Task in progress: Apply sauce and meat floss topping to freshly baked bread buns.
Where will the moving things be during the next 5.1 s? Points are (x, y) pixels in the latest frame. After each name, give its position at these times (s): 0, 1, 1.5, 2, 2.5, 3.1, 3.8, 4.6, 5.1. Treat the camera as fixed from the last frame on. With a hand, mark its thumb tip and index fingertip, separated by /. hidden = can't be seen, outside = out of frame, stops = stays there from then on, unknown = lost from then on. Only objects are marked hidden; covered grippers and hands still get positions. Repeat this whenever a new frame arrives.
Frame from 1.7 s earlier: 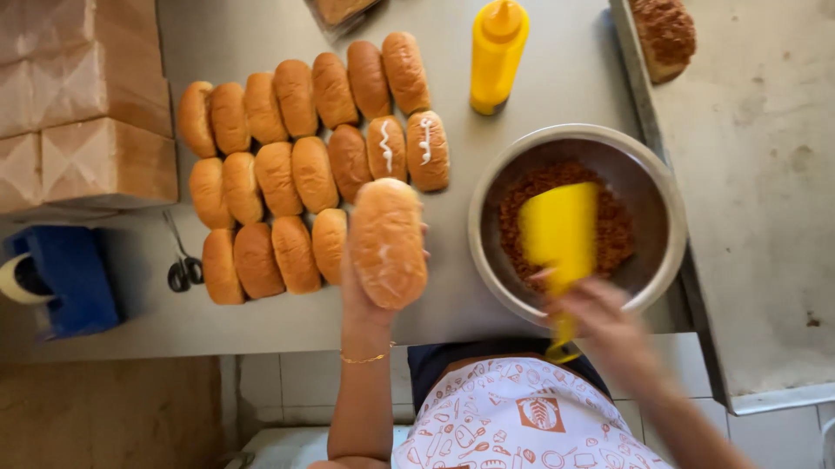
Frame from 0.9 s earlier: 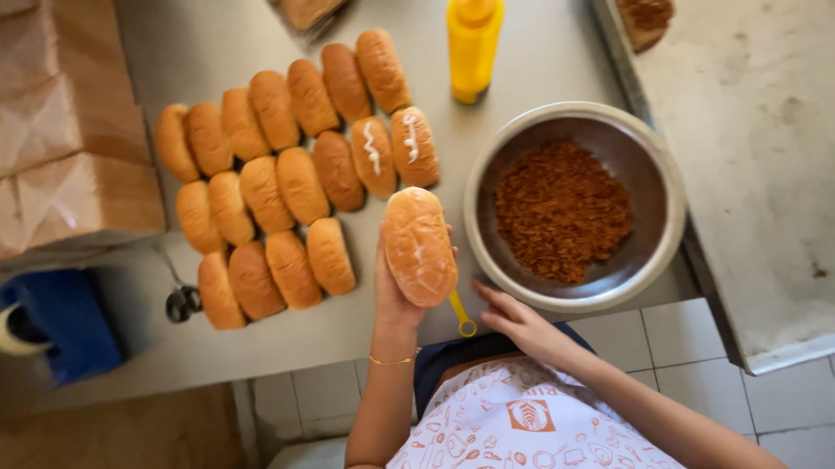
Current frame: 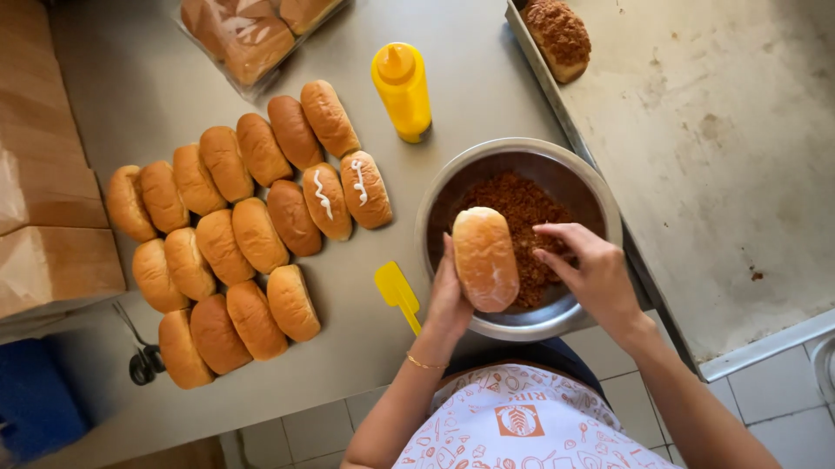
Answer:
oval bread bun: (485, 259) (523, 269) (521, 267) (516, 266) (521, 264) stops
left hand: (444, 240)/(474, 230) (488, 243)/(511, 233) (484, 242)/(508, 233) (480, 238)/(507, 231) (484, 238)/(510, 232) stops
right hand: (535, 254)/(531, 234) (540, 240)/(525, 228) (542, 248)/(527, 234) (542, 247)/(533, 225) (537, 244)/(532, 233) (539, 237)/(534, 232) stops

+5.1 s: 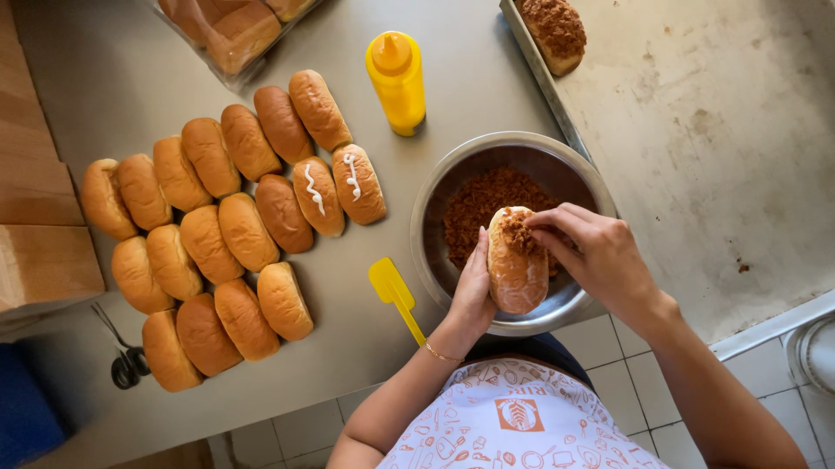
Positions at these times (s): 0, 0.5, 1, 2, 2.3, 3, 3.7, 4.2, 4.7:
oval bread bun: (518, 261) (518, 261) (517, 259) (519, 258) (518, 258) (522, 265) (526, 277) (521, 269) (515, 261)
left hand: (481, 233)/(506, 225) (480, 233)/(506, 226) (481, 232)/(504, 223) (481, 231)/(503, 221) (482, 232)/(505, 222) (488, 234)/(513, 225) (496, 240)/(518, 235) (493, 235)/(515, 229) (487, 228)/(513, 225)
right hand: (535, 232)/(527, 226) (533, 232)/(525, 230) (531, 231)/(528, 226) (540, 229)/(529, 225) (527, 238)/(518, 234) (510, 243)/(526, 193) (521, 221)/(521, 180) (511, 238)/(512, 185) (509, 236)/(527, 165)

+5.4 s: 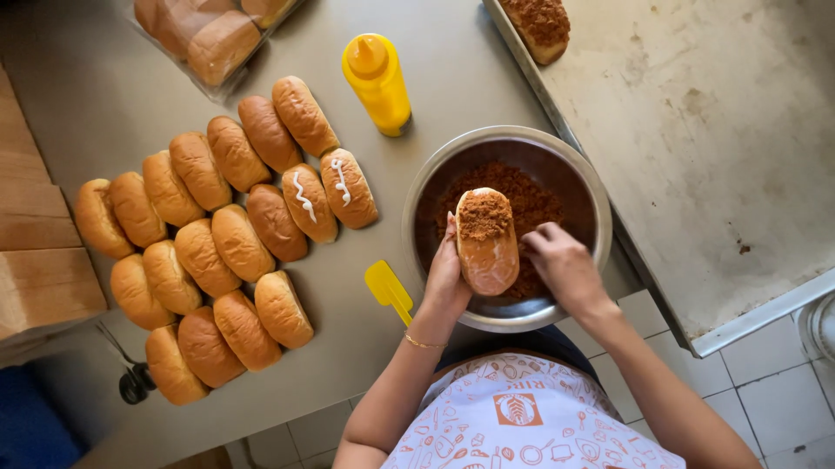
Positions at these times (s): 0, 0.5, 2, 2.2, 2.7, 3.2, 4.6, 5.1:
oval bread bun: (487, 241) (501, 236) (500, 229) (500, 227) (504, 229) (503, 231) (508, 236) (507, 236)
left hand: (449, 221)/(472, 210) (468, 218)/(480, 203) (464, 218)/(466, 201) (464, 216)/(466, 199) (467, 220)/(470, 202) (465, 217)/(465, 200) (471, 218)/(486, 201) (469, 215)/(490, 203)
right hand: (533, 254)/(526, 243) (525, 247)/(505, 220) (515, 247)/(500, 238) (509, 251)/(504, 246) (511, 234)/(505, 228) (534, 226)/(515, 206) (526, 225)/(518, 218) (532, 228)/(520, 216)

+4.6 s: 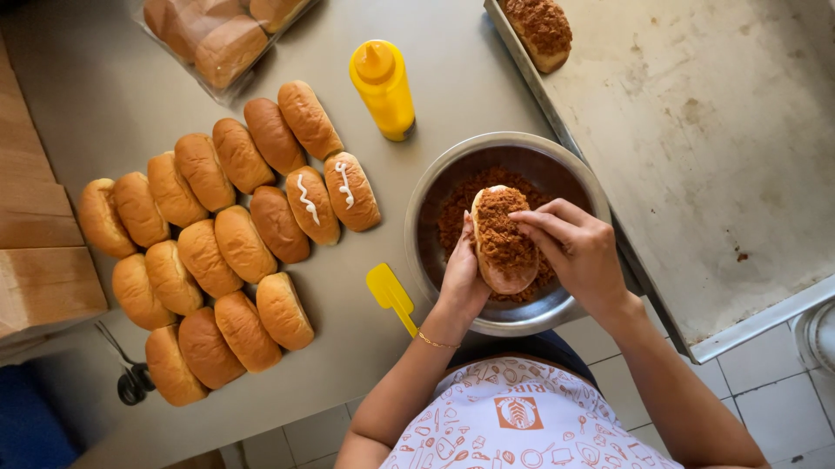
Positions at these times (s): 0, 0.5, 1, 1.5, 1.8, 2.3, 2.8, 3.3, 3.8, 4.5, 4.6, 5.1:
right hand: (522, 227)/(514, 220) (528, 230)/(516, 218) (521, 232)/(508, 215) (520, 225)/(508, 210) (526, 224)/(512, 213) (532, 220)/(517, 210) (523, 232)/(516, 229) (518, 229)/(510, 229) (521, 227)/(512, 228) (521, 225)/(518, 229) (525, 223)/(523, 228) (539, 209)/(538, 209)

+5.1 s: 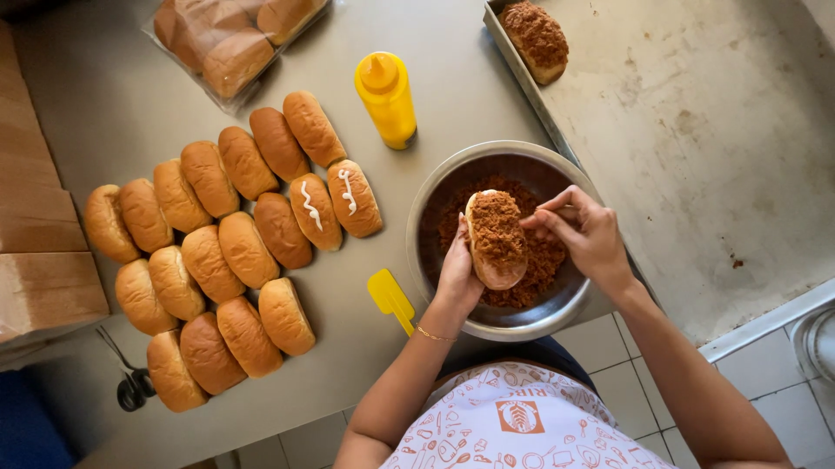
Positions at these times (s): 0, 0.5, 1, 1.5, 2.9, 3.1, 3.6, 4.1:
right hand: (541, 214)/(540, 214) (531, 227)/(519, 219) (511, 256)/(498, 247) (508, 254)/(504, 249) (506, 259)/(522, 246) (499, 240)/(535, 204) (502, 251)/(540, 196) (495, 267)/(537, 206)

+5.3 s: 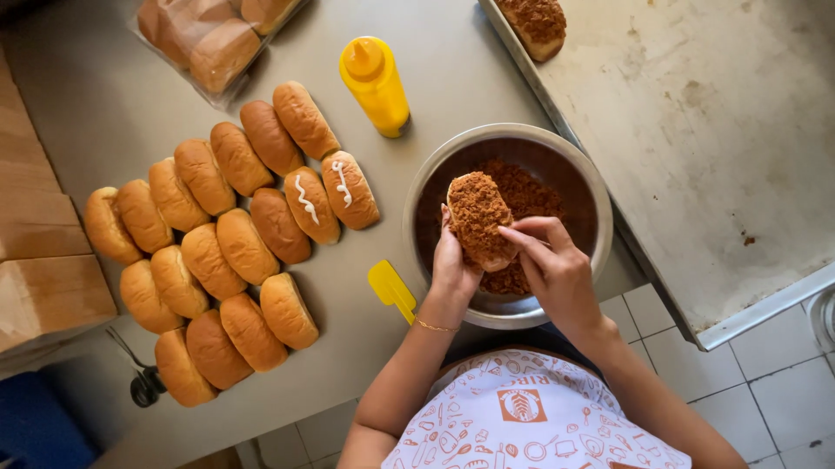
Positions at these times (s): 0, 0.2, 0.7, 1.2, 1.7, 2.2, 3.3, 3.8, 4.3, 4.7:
oval bread bun: (481, 220) (480, 219) (481, 216) (484, 213) (485, 213) (486, 214) (492, 224) (486, 223) (494, 235) (503, 241)
left hand: (438, 204)/(472, 201) (437, 203)/(471, 200) (436, 200)/(470, 199) (438, 196)/(472, 197) (436, 194)/(469, 194) (441, 197)/(475, 197) (453, 203)/(473, 196) (444, 199)/(473, 197) (459, 214)/(477, 202) (462, 220)/(477, 205)
right hand: (520, 243)/(500, 227) (508, 243)/(505, 228) (520, 239)/(502, 227) (503, 246)/(501, 241) (503, 257)/(498, 254) (491, 250)/(494, 244) (504, 238)/(542, 199) (496, 258)/(536, 209) (509, 238)/(542, 199) (509, 226)/(545, 183)

